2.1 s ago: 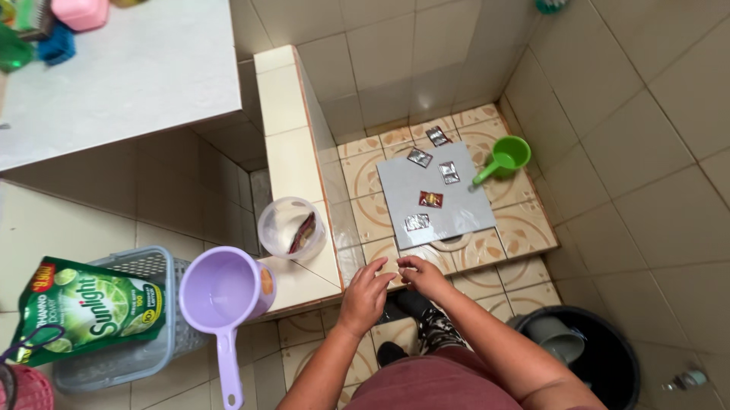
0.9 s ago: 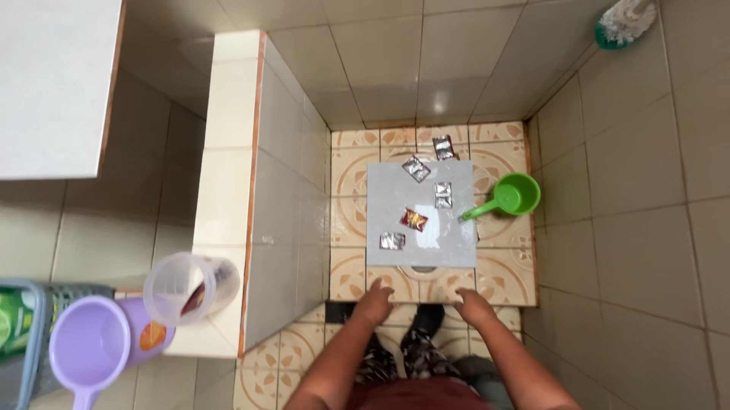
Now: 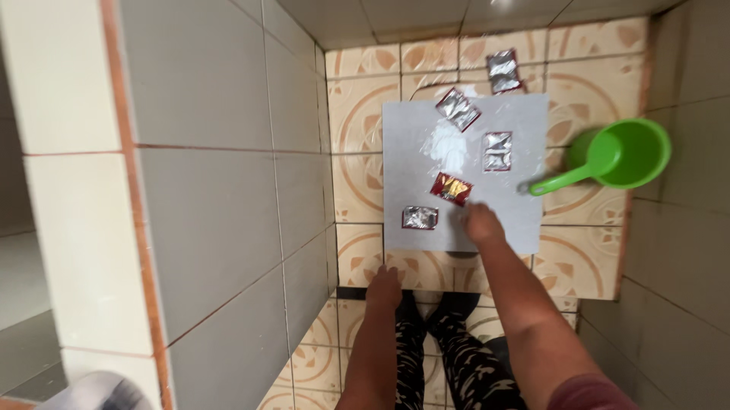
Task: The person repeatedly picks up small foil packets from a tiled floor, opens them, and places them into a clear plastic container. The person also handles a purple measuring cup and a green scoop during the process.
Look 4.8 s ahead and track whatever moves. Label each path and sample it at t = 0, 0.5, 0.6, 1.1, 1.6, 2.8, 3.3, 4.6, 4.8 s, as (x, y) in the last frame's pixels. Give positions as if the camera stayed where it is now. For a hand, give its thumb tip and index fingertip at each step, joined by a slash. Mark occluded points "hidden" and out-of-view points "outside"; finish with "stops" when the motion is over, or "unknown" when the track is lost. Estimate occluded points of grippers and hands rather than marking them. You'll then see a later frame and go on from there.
red and gold foil packet: (451, 189) (454, 182) (459, 189) (426, 259) (444, 343) outside outside outside outside
left hand: (399, 282)/(395, 269) (409, 262)/(406, 249) (411, 260)/(408, 247) (431, 269)/(417, 241) (433, 282)/(434, 273) (403, 367)/(404, 377) outside outside outside
right hand: (460, 216)/(467, 209) (461, 195)/(470, 182) (466, 200)/(471, 190) (433, 264)/(431, 260) (438, 294)/(443, 294) (445, 370)/(436, 361) outside outside outside

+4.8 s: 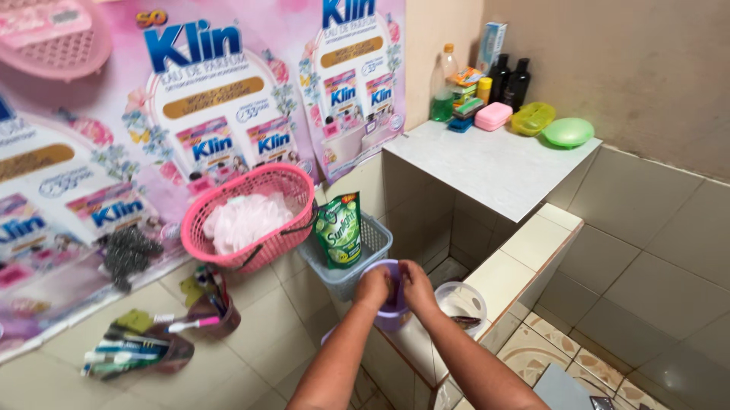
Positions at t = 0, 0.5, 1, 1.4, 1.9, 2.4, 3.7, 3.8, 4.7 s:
red and gold foil packet: (391, 289) hidden hidden hidden (403, 282) (403, 274) (400, 276) (400, 272) (413, 244)
left hand: (386, 278)/(388, 277) (402, 304)/(396, 308) (407, 298)/(397, 302) (413, 293)/(401, 300) (404, 264)/(411, 276) (404, 268)/(399, 267) (397, 276)/(399, 273) (398, 270)/(396, 266) (406, 237)/(409, 231)
right hand: (406, 272)/(402, 262) (399, 289)/(394, 274) (405, 285)/(399, 269) (408, 283)/(401, 267) (394, 279)/(406, 260) (398, 272)/(406, 267) (406, 282)/(405, 272) (405, 271)/(407, 268) (454, 261)/(462, 248)

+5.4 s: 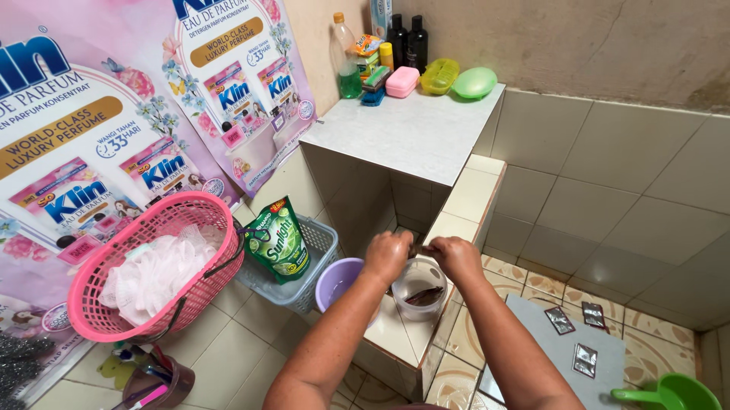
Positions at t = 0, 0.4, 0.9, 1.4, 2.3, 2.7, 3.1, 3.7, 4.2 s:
red and gold foil packet: (421, 249) (422, 273) hidden hidden hidden hidden hidden hidden hidden
clear plastic container: (419, 288) (419, 288) (418, 285) (472, 264) (507, 261) (418, 287) (414, 288) (414, 291) (411, 276)
left hand: (406, 245)/(406, 246) (406, 274)/(407, 275) (433, 323)/(424, 279) (456, 264)/(466, 254) (492, 259)/(500, 251) (439, 311)/(436, 291) (425, 296)/(424, 284) (418, 284)/(423, 273) (428, 333)/(436, 313)
right hand: (429, 252)/(430, 250) (427, 278)/(423, 265) (430, 275)/(425, 260) (510, 265)/(483, 259) (544, 267)/(537, 254) (446, 283)/(441, 269) (436, 285)/(433, 269) (436, 285)/(432, 275) (437, 300)/(444, 289)

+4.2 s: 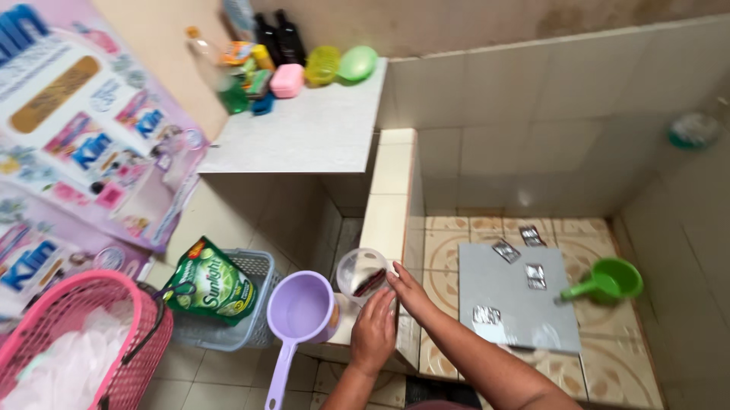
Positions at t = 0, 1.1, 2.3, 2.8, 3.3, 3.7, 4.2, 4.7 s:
red foil packet with silver back: (535, 276) (535, 276) (535, 276) (535, 276) (535, 276) (535, 276) (501, 287) (519, 301)
left hand: (389, 312)/(391, 291) (452, 357)/(456, 338) (465, 329)/(463, 321) (470, 322)/(467, 325) (491, 312)/(485, 314) (522, 287)/(517, 281) (504, 301)/(502, 299) (508, 298)/(507, 298)
right hand: (390, 276)/(393, 263) (475, 350)/(475, 346) (552, 333)/(559, 319) (535, 328)/(546, 317) (544, 318)/(549, 312) (521, 344)/(527, 334) (519, 345)/(523, 336) (524, 316)/(528, 313)

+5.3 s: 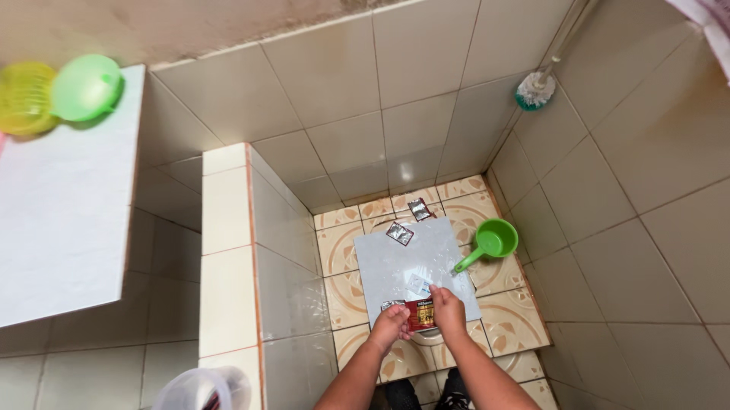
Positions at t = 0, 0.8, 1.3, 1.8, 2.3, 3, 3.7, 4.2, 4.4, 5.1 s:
red foil packet with silver back: (421, 314) (394, 334) (364, 352) (325, 378) outside hidden hidden hidden hidden hidden
left hand: (410, 306)/(414, 310) (384, 314)/(380, 304) (346, 321)/(353, 323) (308, 359)/(312, 360) outside outside outside outside outside outside
right hand: (430, 287)/(430, 298) (388, 293)/(398, 303) (357, 328)/(358, 321) (309, 342)/(315, 345) outside outside outside outside outside outside

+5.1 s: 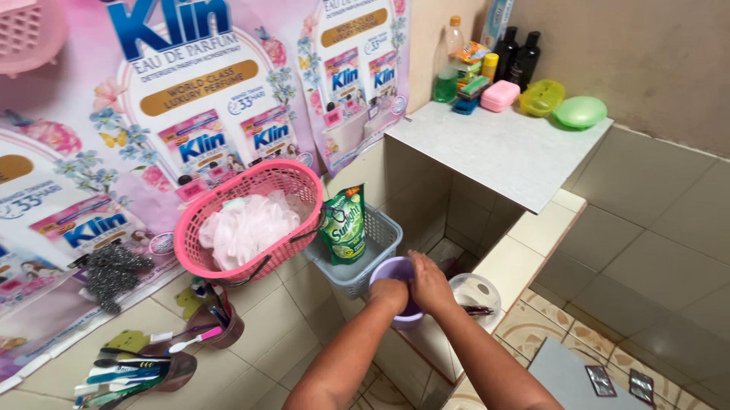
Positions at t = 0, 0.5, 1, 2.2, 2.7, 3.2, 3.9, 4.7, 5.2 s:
red foil packet with silver back: hidden hidden hidden (401, 288) (403, 279) (405, 281) (471, 285) (461, 307) hidden
left hand: (398, 291)/(398, 291) (406, 302)/(405, 301) (399, 284)/(399, 280) (405, 271)/(403, 272) (393, 268)/(396, 269) (391, 274)/(391, 272) (456, 281)/(456, 283) (457, 314)/(451, 313) (449, 300)/(452, 291)
right hand: (413, 279)/(407, 257) (410, 275)/(398, 252) (414, 274)/(403, 254) (408, 254)/(411, 256) (413, 259)/(415, 261) (421, 275)/(419, 269) (481, 285)/(479, 279) (479, 293)/(468, 278) (477, 292)/(467, 279)

